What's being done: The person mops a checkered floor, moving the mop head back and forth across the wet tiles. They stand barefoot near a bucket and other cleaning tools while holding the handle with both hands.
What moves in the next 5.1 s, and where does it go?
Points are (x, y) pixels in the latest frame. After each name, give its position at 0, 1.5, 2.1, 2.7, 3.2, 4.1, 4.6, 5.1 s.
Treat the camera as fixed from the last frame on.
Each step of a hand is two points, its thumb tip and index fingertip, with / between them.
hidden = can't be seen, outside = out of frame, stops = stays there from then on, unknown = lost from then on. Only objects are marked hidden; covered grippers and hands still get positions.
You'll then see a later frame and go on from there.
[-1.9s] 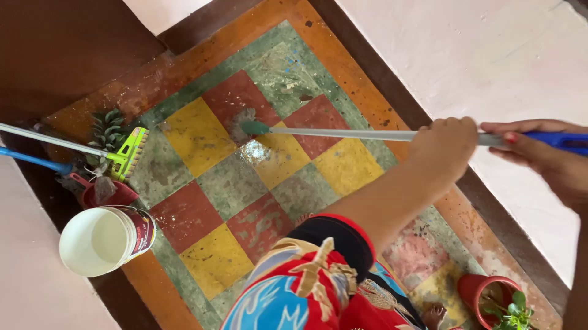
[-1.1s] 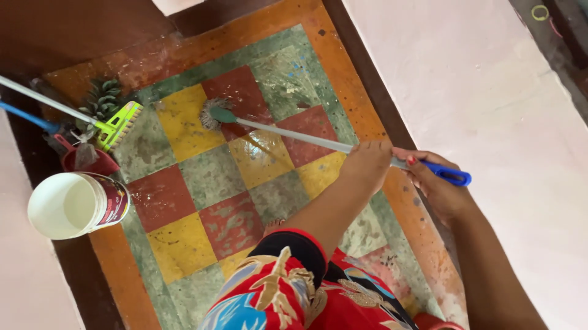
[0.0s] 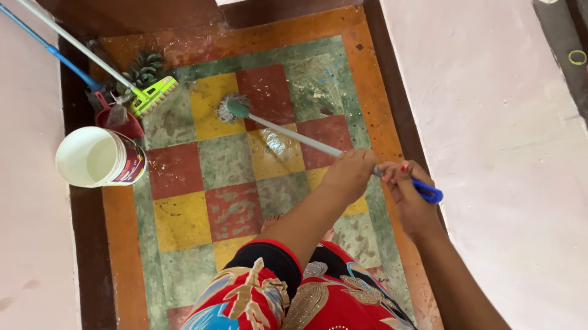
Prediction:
string mop with grey pole and blue grip: (312, 143) (322, 152) (325, 155) (317, 145) (283, 149) (310, 152) (270, 166) (286, 172)
left hand: (368, 170)/(370, 164) (391, 173)/(391, 167) (408, 176)/(408, 165) (397, 163)/(397, 154) (349, 172)/(349, 165) (397, 160)/(400, 149) (342, 191)/(344, 185) (367, 187)/(365, 182)
right hand: (405, 166)/(397, 178) (428, 168)/(422, 183) (472, 159)/(458, 196) (451, 145)/(443, 175) (381, 167)/(373, 176) (462, 127)/(454, 172) (377, 182)/(370, 200) (419, 172)/(407, 205)

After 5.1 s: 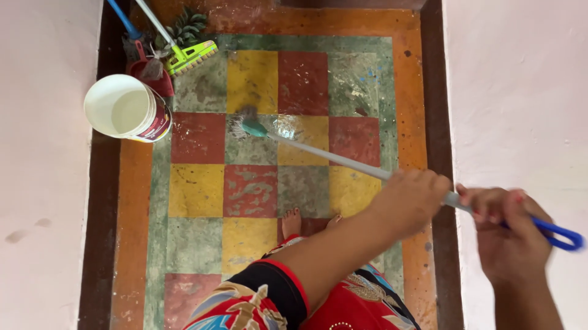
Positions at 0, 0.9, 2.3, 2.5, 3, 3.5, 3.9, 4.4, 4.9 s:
string mop with grey pole and blue grip: (354, 164) (326, 165) (267, 164) (280, 167) (294, 178) (272, 163) (301, 170) (291, 172) (278, 159)
left hand: (436, 197)/(434, 191) (389, 201)/(397, 193) (332, 195)/(330, 184) (361, 193)/(357, 183) (369, 215)/(365, 203) (332, 194)/(330, 186) (383, 199)/(378, 192) (363, 214)/(363, 202) (346, 186)/(342, 179)
right hand: (518, 194)/(494, 224) (448, 202)/(433, 224) (354, 197)/(342, 210) (397, 194)/(382, 218) (399, 217)/(383, 237) (348, 202)/(344, 210) (427, 194)/(408, 215) (390, 212)/(375, 231) (367, 183)/(356, 197)

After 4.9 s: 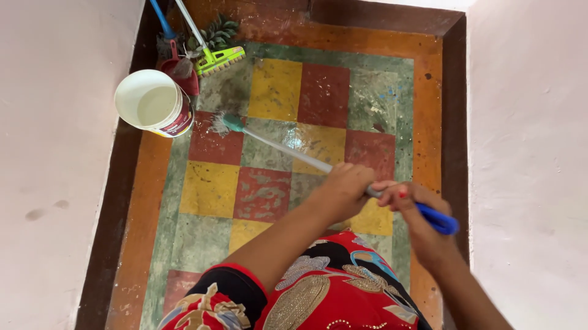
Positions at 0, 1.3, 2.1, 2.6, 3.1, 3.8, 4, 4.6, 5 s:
string mop with grey pole and blue grip: (308, 159) (321, 159) (362, 189) (354, 166) (407, 188) (372, 167) (392, 165) (405, 187) (361, 163)
left hand: (370, 193)/(367, 186) (388, 188)/(393, 180) (434, 240)/(444, 231) (415, 202)/(415, 194) (482, 232)/(485, 226) (436, 202)/(431, 195) (460, 193)/(457, 189) (481, 235)/(481, 225) (416, 200)/(413, 192)
right hand: (400, 189)/(384, 202) (444, 183)/(422, 197) (509, 244)/(472, 258) (477, 196)/(455, 213) (581, 233)/(545, 256) (506, 197)/(484, 213) (555, 185)/(527, 209) (569, 238)/(529, 255) (485, 202)/(456, 210)

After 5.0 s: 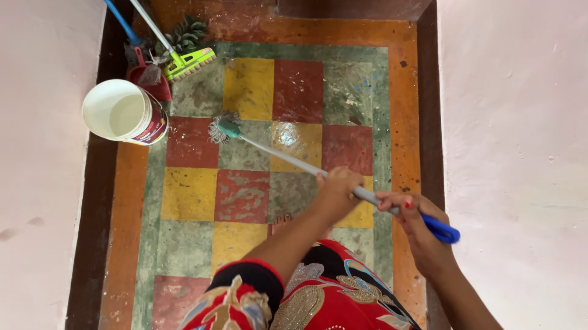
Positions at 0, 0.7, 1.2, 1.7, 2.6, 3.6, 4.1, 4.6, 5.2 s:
string mop with grey pole and blue grip: (303, 166) (344, 189) (308, 158) (360, 167) (356, 203) (376, 183) (352, 188) (325, 138) (358, 169)
left hand: (364, 198)/(361, 189) (425, 231)/(410, 227) (363, 192)/(364, 184) (429, 195)/(426, 188) (421, 255)/(419, 249) (446, 211)/(447, 201) (412, 231)/(413, 227) (373, 163)/(379, 156) (414, 198)/(424, 197)
right hand: (410, 200)/(388, 208) (497, 261)/(467, 279) (412, 197)/(389, 203) (543, 197)/(511, 225) (497, 284)/(473, 299) outside/(549, 261) (492, 252)/(463, 259) (444, 163)/(426, 175) (503, 210)/(483, 224)

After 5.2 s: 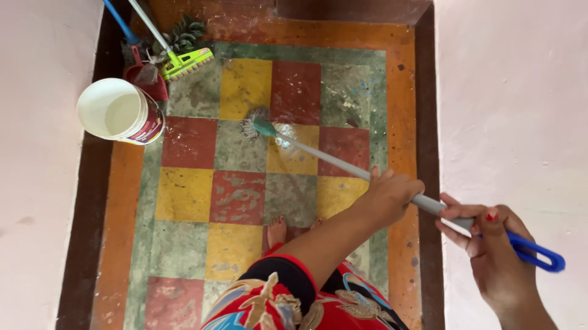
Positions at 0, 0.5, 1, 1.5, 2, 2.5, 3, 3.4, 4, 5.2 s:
string mop with grey pole and blue grip: (351, 169) (298, 127) (349, 154) (336, 153) (278, 113) (330, 128) (296, 113) (266, 89) (303, 122) (270, 105)
left hand: (406, 199)/(416, 197) (350, 154)/(353, 136) (402, 171)/(408, 169) (386, 177)/(395, 174) (328, 142)/(333, 134) (387, 151)/(393, 147) (344, 137)/(348, 136) (314, 116)/(317, 108) (352, 154)/(358, 147) (324, 141)/(322, 130)
right hand: (493, 211)/(474, 224) (399, 148)/(387, 158) (486, 176)/(468, 195) (457, 179)/(442, 194) (363, 136)/(352, 144) (468, 138)/(450, 164) (395, 133)/(380, 142) (353, 97)/(341, 109) (420, 148)/(403, 169) (353, 127)/(343, 136)

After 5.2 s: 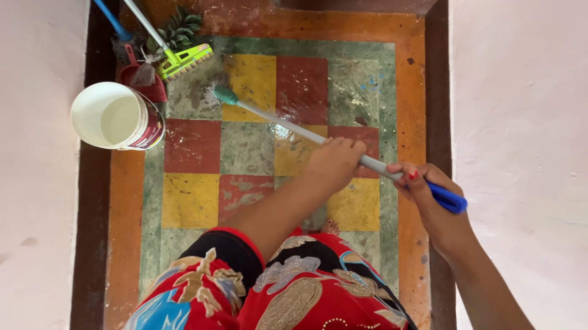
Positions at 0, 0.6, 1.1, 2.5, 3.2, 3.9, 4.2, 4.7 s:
string mop with grey pole and blue grip: (305, 133) (279, 119) (306, 137) (329, 126) (293, 113) (353, 125) (327, 117) (327, 115)
left hand: (359, 166)/(357, 154) (321, 141)/(323, 135) (362, 170)/(357, 159) (388, 149)/(389, 138) (342, 133)/(347, 125) (429, 138)/(436, 132) (383, 133)/(389, 130) (394, 130)/(398, 124)
right hand: (412, 171)/(395, 175) (360, 150)/(349, 155) (416, 175)/(402, 184) (467, 146)/(454, 158) (395, 127)/(386, 139) (520, 113)/(500, 142) (452, 125)/(448, 138) (441, 117)/(434, 132)

